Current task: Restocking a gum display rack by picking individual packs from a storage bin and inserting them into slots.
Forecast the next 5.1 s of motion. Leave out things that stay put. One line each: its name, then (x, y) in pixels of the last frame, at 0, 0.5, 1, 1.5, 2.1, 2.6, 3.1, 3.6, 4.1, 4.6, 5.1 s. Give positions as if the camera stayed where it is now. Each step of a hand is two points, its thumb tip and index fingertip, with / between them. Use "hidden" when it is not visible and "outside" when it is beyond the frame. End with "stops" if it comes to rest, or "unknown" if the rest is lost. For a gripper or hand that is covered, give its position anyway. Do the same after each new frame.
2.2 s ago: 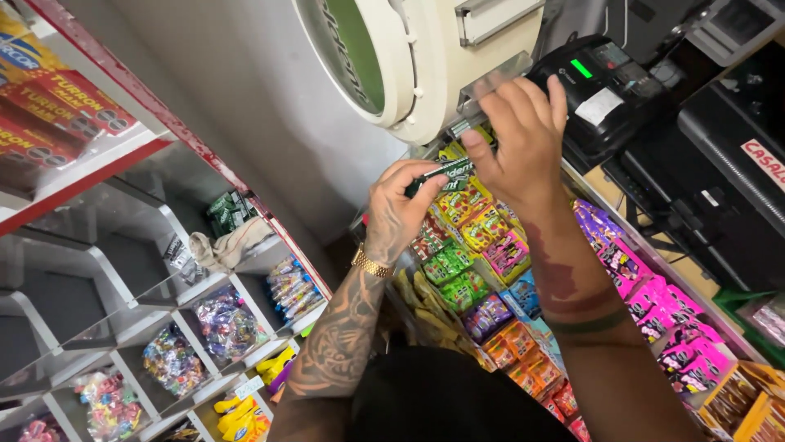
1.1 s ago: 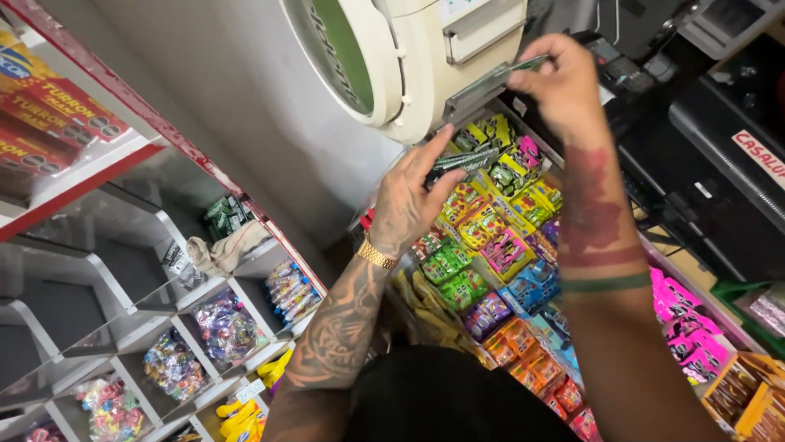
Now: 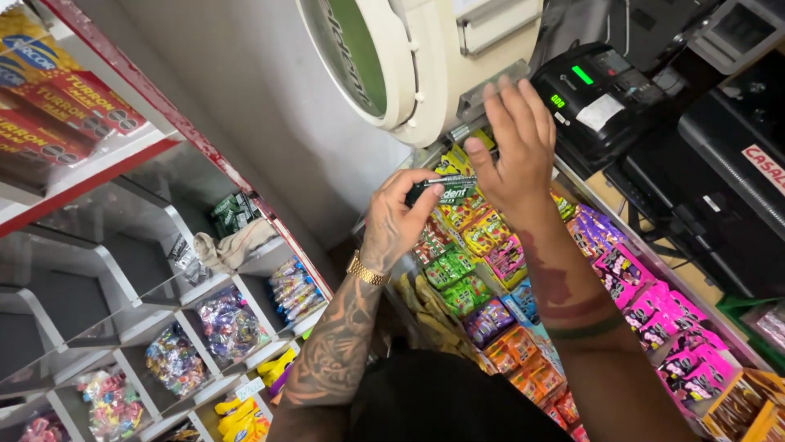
bunch of dark green gum packs: (449, 189) (459, 193) (458, 194) (456, 194) (438, 227) (369, 271) (225, 203) hidden hidden hidden hidden
left hand: (439, 185)/(439, 179) (450, 188)/(450, 181) (448, 190)/(448, 182) (445, 188)/(445, 180) (426, 226)/(424, 214) (348, 271)/(349, 271) (211, 197)/(201, 203) (260, 250)/(258, 246) (391, 271)/(383, 248) (391, 263)/(393, 256) (393, 258)/(395, 247)
right hand: (471, 141)/(486, 89) (517, 129)/(532, 101) (464, 112)/(548, 44) (521, 80)/(545, 54) (465, 203)/(473, 194) (388, 279)/(389, 256) (412, 276)/(419, 253) (498, 97)/(545, 47) (544, 123)/(556, 119) (470, 116)/(541, 46) (584, 59)/(596, 52)

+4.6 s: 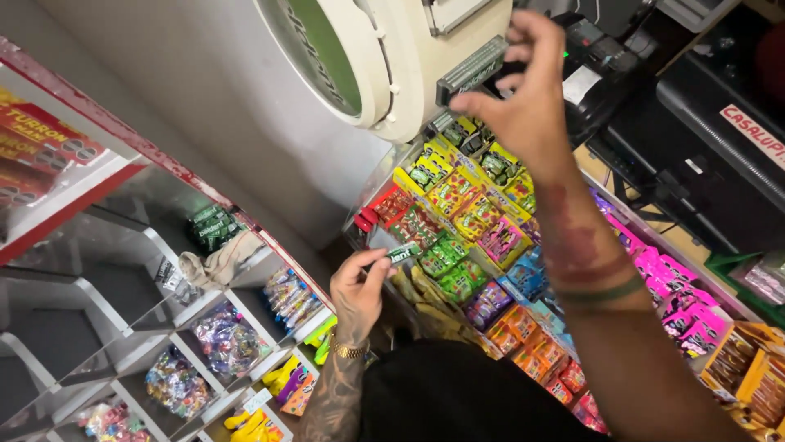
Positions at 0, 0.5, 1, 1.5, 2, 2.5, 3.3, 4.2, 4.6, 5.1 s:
left hand: (385, 261)/(386, 253) (386, 256)/(387, 244) (396, 254)/(394, 243) (389, 259)/(391, 249) (398, 250)/(396, 239) (393, 255)/(392, 247) (390, 253)/(391, 242) (393, 251)/(400, 245) (392, 258)/(390, 251) (390, 255)/(401, 249)
right hand: (450, 104)/(514, 25) (558, 33)/(570, 24) (423, 195)/(443, 170) (522, 41)/(539, 18) (413, 229)/(417, 226) (484, 63)/(517, 14) (444, 138)/(487, 93) (416, 243)/(411, 234) (460, 86)/(503, 8) (540, 100)/(538, 89)

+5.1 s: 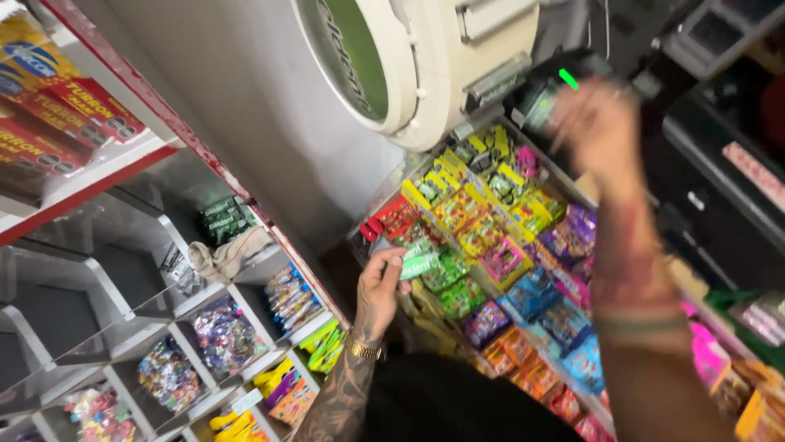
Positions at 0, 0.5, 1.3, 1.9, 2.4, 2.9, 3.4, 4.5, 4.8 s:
bunch of green gum packs: (417, 259) (410, 265) (413, 270) (413, 267) (390, 266) (220, 217) hidden hidden hidden
single dark green gum pack: hidden hidden hidden hidden (581, 43) (457, 208) (372, 321) hidden hidden
left hand: (398, 259)/(409, 254) (395, 260)/(400, 257) (400, 262)/(409, 259) (393, 263)/(400, 263) (366, 263)/(372, 263) (206, 218)/(217, 222) (228, 254)/(228, 258) (454, 205)/(460, 174) (440, 136)/(486, 90)
right hand: (555, 123)/(554, 112) (465, 158)/(501, 120) (544, 142)/(544, 136) (464, 165)/(494, 129) (569, 74)/(585, 53) (443, 295)/(437, 283) (377, 322)/(370, 312) (446, 286)/(439, 278) (460, 275)/(456, 265)

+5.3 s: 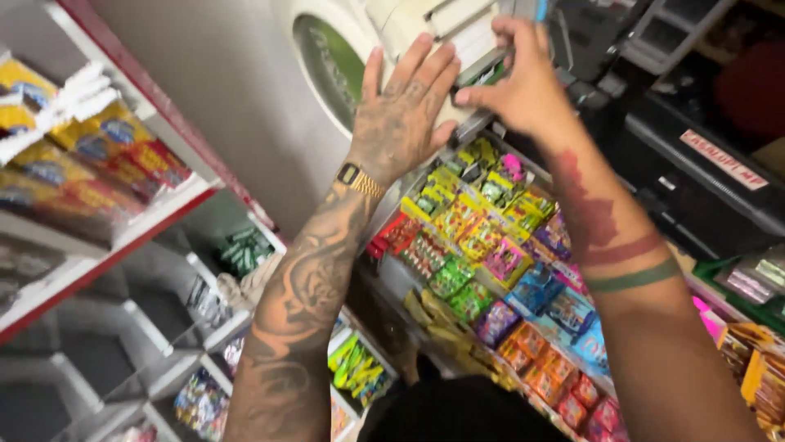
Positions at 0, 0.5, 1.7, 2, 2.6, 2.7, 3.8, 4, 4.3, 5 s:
bunch of bright green and black gum packs: hidden hidden (454, 211) (451, 199) (449, 204) (457, 195) (442, 203) (443, 215) (453, 214) (448, 211)
cream round Beldent gum dispenser: (405, 61) (396, 69) (403, 109) stops
left hand: (458, 130)/(458, 62) (461, 129)/(462, 75) (442, 212)/(444, 205) (438, 203)/(441, 189) (459, 207)/(452, 190) (453, 207)/(449, 192) (443, 206)/(439, 198) (437, 209)/(437, 205) (441, 207)/(437, 190) (437, 212)/(439, 202)
right hand: (458, 98)/(497, 28) (472, 99)/(500, 47) (456, 148)/(493, 98) (479, 122)/(497, 102) (465, 185)/(470, 173) (469, 151)/(491, 123) (459, 173)/(479, 142) (459, 148)/(495, 101) (497, 118)/(510, 103) (464, 168)/(487, 139)

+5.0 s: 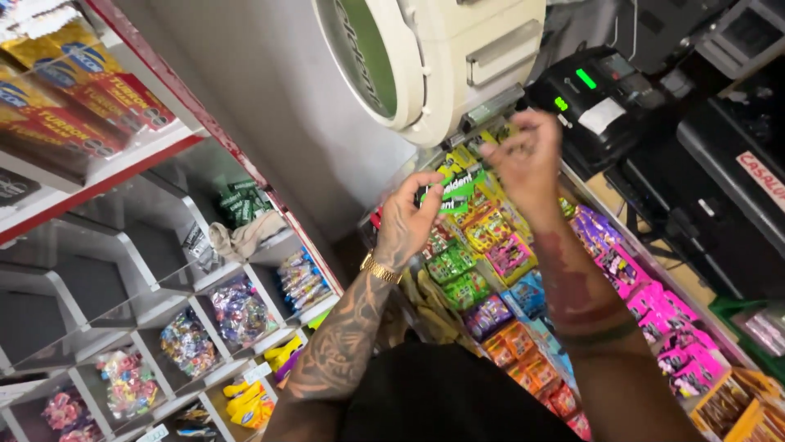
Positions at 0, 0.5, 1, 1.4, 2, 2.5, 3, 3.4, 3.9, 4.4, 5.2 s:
bunch of bright green and black gum packs: (453, 192) (455, 193) (439, 205) (287, 227) (178, 263) (119, 255) (124, 275) stops
bunch of bright green and black gum packs: hidden hidden hidden hidden hidden hidden (378, 289) (312, 285) (365, 283) (373, 268) (369, 274)
left hand: (439, 191)/(443, 180) (437, 189)/(445, 182) (420, 201)/(426, 194) (269, 237)/(271, 230) (157, 282)/(158, 277) (101, 263)/(102, 266) (350, 302)/(337, 275) (311, 291)/(309, 278) (362, 281)/(361, 276) (379, 270)/(379, 263) (364, 273)/(365, 267)
right hand: (479, 148)/(511, 119) (480, 129)/(522, 85) (481, 123)/(517, 88) (479, 124)/(528, 78) unknown

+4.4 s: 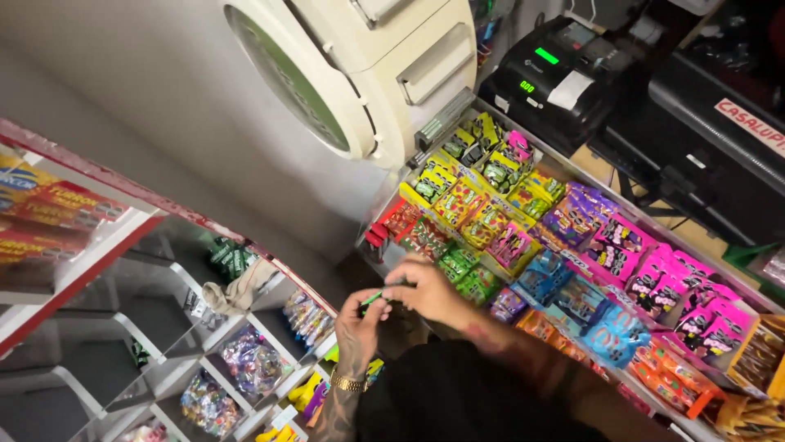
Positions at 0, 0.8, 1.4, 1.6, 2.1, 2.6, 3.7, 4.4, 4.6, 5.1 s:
bunch of bright green and black gum packs: (374, 298) (372, 304) (377, 308) (376, 308) (395, 298) (387, 309) (389, 310) (389, 311) (378, 309) (402, 302)
left hand: (381, 298)/(380, 290) (367, 305)/(366, 298) (371, 309)/(371, 303) (370, 311)/(370, 304) (379, 301)/(387, 294) (381, 311)/(381, 303) (380, 308)/(383, 305) (380, 310)/(382, 306) (370, 307)/(372, 302) (385, 296)/(391, 288)
right hand: (388, 282)/(390, 272) (443, 128)/(467, 79) (433, 132)/(471, 75) (457, 111)/(478, 78) (407, 283)/(401, 279) (425, 140)/(472, 63) (426, 154)/(472, 93) (465, 107)/(482, 76) (534, 64)/(543, 55) (396, 292)/(395, 277)

